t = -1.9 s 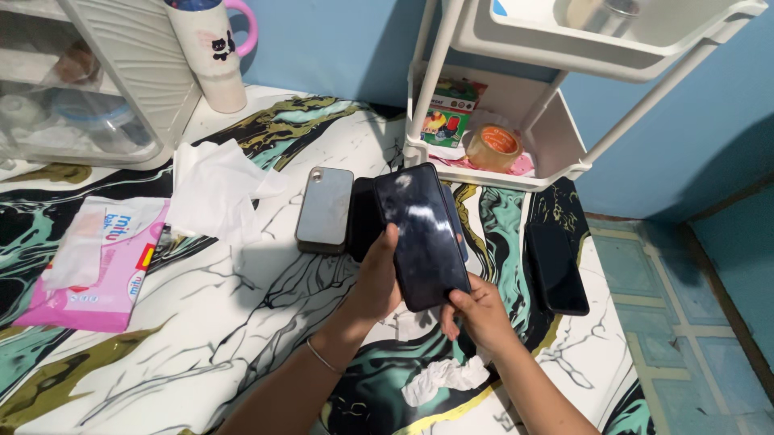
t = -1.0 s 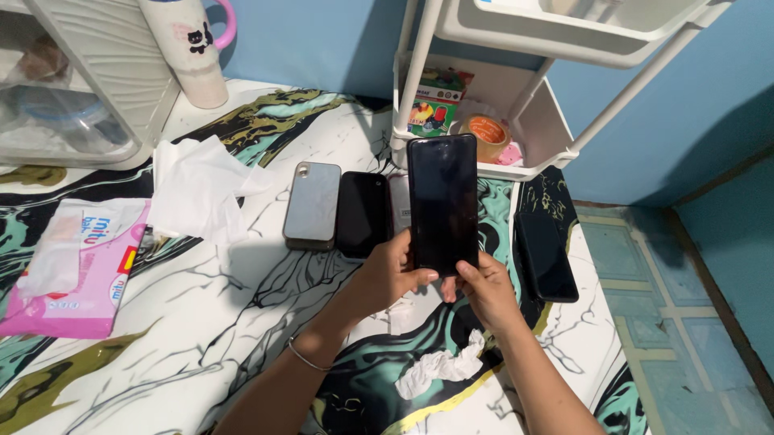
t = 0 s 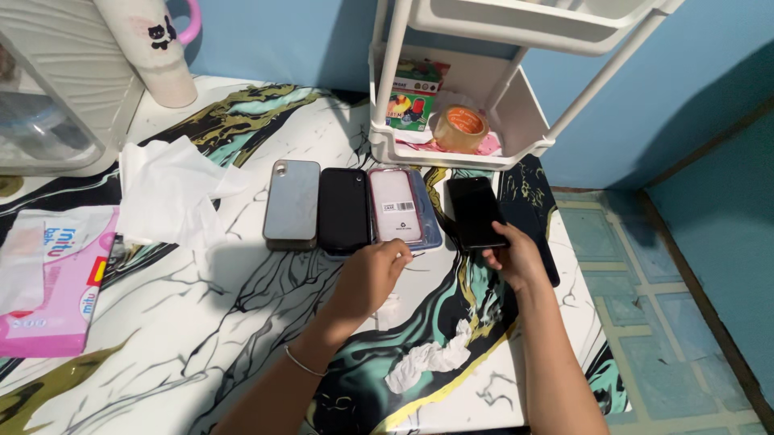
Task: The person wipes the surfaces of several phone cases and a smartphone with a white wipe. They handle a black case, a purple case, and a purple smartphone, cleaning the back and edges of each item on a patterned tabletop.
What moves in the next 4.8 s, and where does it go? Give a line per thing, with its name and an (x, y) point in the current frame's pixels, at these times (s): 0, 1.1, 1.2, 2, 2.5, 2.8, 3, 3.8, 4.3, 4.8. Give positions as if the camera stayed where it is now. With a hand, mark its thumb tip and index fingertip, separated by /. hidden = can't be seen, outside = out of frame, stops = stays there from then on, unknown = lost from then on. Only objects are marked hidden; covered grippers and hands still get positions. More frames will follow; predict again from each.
purple smartphone: (475, 211) (481, 217) (481, 217) (529, 195) (385, 279) (376, 283) (380, 285) (385, 283) (375, 288) (380, 289)
black phone case: (475, 214) (481, 219) (481, 219) (528, 197) (379, 280) (372, 282) (376, 284) (381, 282) (371, 287) (375, 288)
dark smartphone: (537, 245) (528, 236) (530, 230) (508, 224) (490, 219) stops
left hand: (408, 257)/(404, 255) (432, 261)/(440, 245) (476, 275)/(483, 239) (498, 203)/(490, 188) (362, 266)/(368, 276) (352, 284)/(362, 288) (358, 285)/(362, 292) (361, 290)/(370, 294) (349, 297)/(350, 284) (353, 302)/(361, 279)
right hand: (496, 223)/(491, 229) (516, 242)/(559, 217) (513, 252)/(558, 219) (514, 225)/(549, 184) (381, 320)/(395, 242) (383, 322)/(398, 251) (381, 320)/(399, 250) (394, 319)/(399, 249) (401, 316)/(383, 259) (401, 323)/(386, 257)

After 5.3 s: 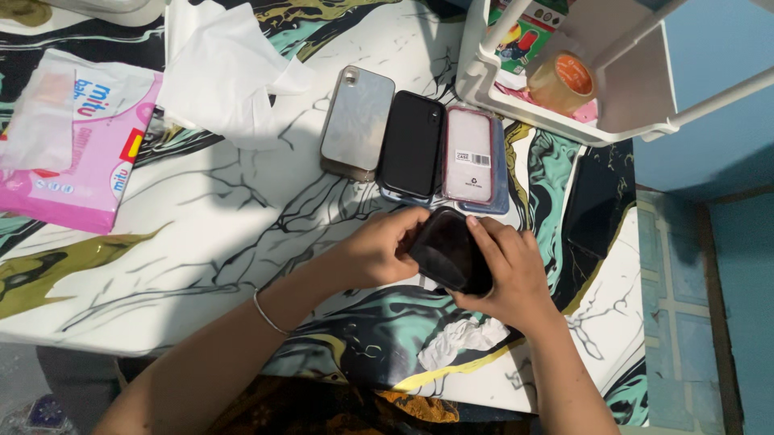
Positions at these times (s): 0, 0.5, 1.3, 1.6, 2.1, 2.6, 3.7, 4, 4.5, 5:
purple smartphone: (450, 251) (472, 247) (467, 253) (439, 269) (432, 262) (430, 271) (527, 255) (486, 257) (456, 225) (445, 229)
black phone case: (445, 249) (465, 244) (444, 247) (427, 263) (424, 258) (419, 265) (404, 165) (394, 164) stops
left hand: (420, 266)/(434, 236) (418, 254)/(446, 227) (434, 250)/(445, 248) (432, 241)/(444, 233) (422, 225)/(431, 233) (427, 227)/(439, 233) (372, 174)/(348, 133) (455, 300)/(471, 243) (390, 249)/(435, 205) (430, 294)/(434, 207)
right hand: (458, 290)/(470, 217) (463, 289)/(491, 209) (450, 301)/(484, 214) (435, 312)/(464, 229) (416, 306)/(454, 230) (408, 307)/(455, 233) (594, 233)/(547, 190) (545, 236)/(505, 205) (514, 250)/(499, 224) (501, 272)/(487, 256)

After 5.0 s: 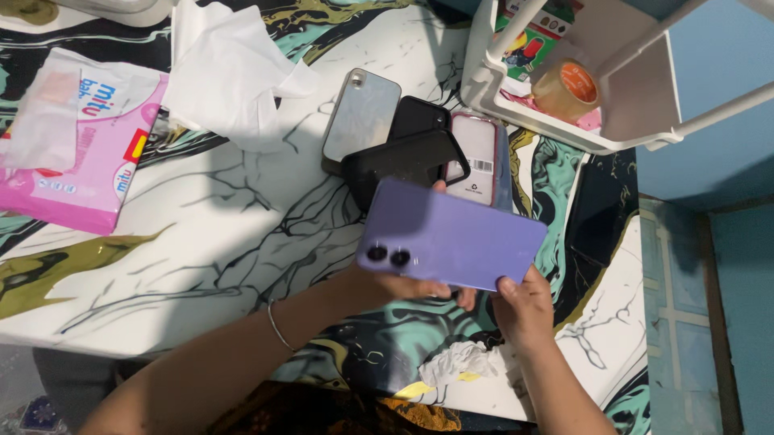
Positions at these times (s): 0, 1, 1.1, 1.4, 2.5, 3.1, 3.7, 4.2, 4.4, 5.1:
purple smartphone: (451, 237) (429, 235) (431, 241) (441, 260) (437, 282) (442, 278) (434, 298) (436, 289) stops
small white wipe: hidden (491, 250) (505, 255) (471, 267) (493, 231) (439, 273) (482, 241) (465, 247) (440, 266) (483, 224)
left hand: (437, 302)/(441, 215) (399, 208)/(455, 228) (403, 208)/(461, 234) (407, 224)/(463, 254) (420, 243)/(470, 281) (423, 241)/(467, 277) (432, 251)/(468, 304) (428, 244)/(456, 299) (428, 239)/(465, 290) (429, 240)/(468, 282)
right hand: (505, 280)/(491, 263) (497, 257)/(501, 257) (512, 255)/(519, 258) (478, 299)/(483, 290) (490, 268)/(489, 267) (457, 294)/(457, 286) (491, 273)/(484, 267) (479, 278)/(474, 269) (466, 286)/(460, 279) (477, 274)/(474, 250)

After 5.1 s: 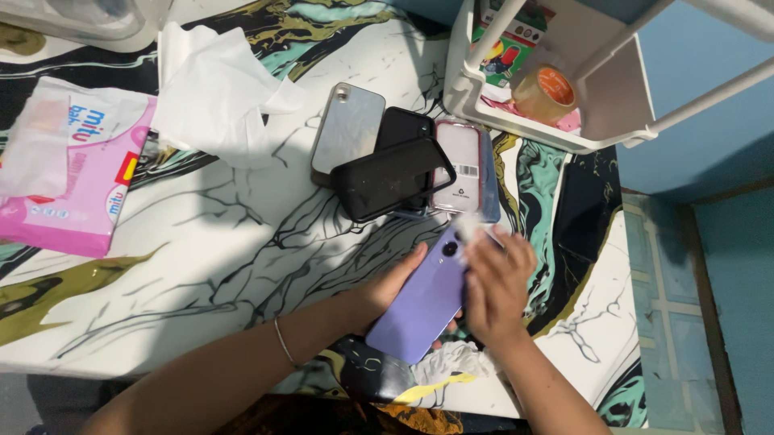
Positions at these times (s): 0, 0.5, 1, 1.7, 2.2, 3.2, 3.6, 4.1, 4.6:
small white wipe: (469, 227) (409, 262) (454, 218) (462, 234) (469, 241) (474, 255) (471, 253) (476, 256) (483, 231)
left hand: (419, 245)/(459, 284) (429, 259)/(448, 270) (419, 244)/(456, 298) (421, 245)/(456, 308) (426, 250)/(453, 318) (432, 253)/(457, 313) (433, 258)/(455, 322) (425, 251)/(458, 306) (426, 257)/(453, 321)
right hand: (466, 276)/(463, 253) (440, 298)/(424, 269) (465, 273)/(450, 243) (474, 278)/(461, 249) (480, 280)/(457, 254) (473, 277)/(476, 260) (473, 278)/(471, 259) (478, 270)/(478, 262) (477, 265)/(473, 238)

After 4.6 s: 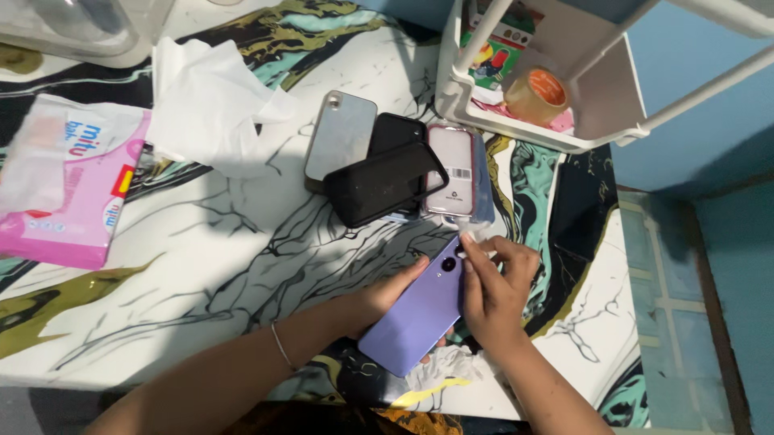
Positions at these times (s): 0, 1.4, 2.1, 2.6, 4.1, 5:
purple smartphone: (420, 306) (416, 293) (413, 281) (416, 283) (411, 258) (411, 257)
small white wipe: (473, 233) (458, 218) (462, 227) (411, 261) (467, 269) (488, 257)
left hand: (419, 260)/(448, 323) (408, 241)/(450, 284) (396, 235)/(448, 272) (399, 236)/(441, 255) (378, 218)/(442, 237) (382, 216)/(441, 235)
right hand: (468, 267)/(463, 240) (442, 288)/(455, 241) (452, 290)/(455, 242) (434, 308)/(421, 274) (486, 254)/(464, 249) (489, 259)/(500, 247)

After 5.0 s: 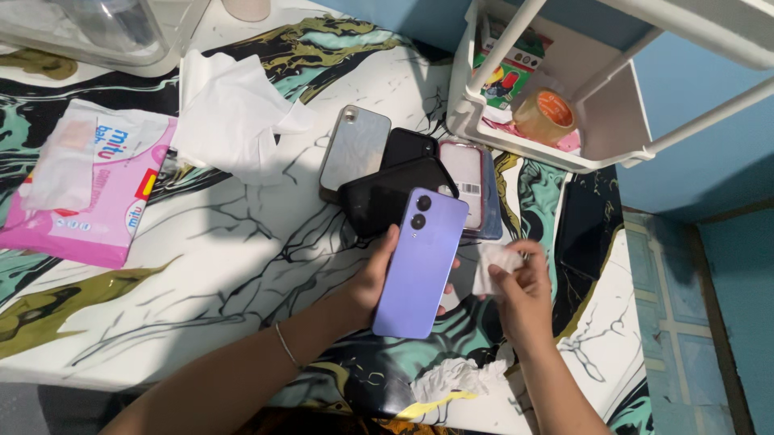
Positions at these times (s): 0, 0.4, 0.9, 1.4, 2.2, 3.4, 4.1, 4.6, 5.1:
purple smartphone: (420, 263) (417, 264) (428, 270) (433, 277) (410, 249) (409, 256) (414, 273) (410, 269) (420, 285)
small white wipe: (495, 266) (395, 319) (394, 306) (414, 278) (388, 303) (378, 325) (435, 299) (408, 339) (429, 312)
left hand: (392, 223)/(449, 242) (392, 225)/(447, 254) (407, 234)/(450, 258) (399, 229)/(464, 277) (378, 223)/(436, 249) (359, 220)/(423, 230) (383, 221)/(440, 245) (389, 224)/(442, 250) (409, 236)/(452, 269)
right hand: (496, 267)/(507, 256) (413, 347)/(410, 328) (401, 336)/(394, 307) (420, 311)/(415, 285) (409, 325)/(398, 301) (393, 332)/(394, 328) (446, 317)/(442, 310) (421, 352)/(419, 344) (443, 325)/(439, 317)

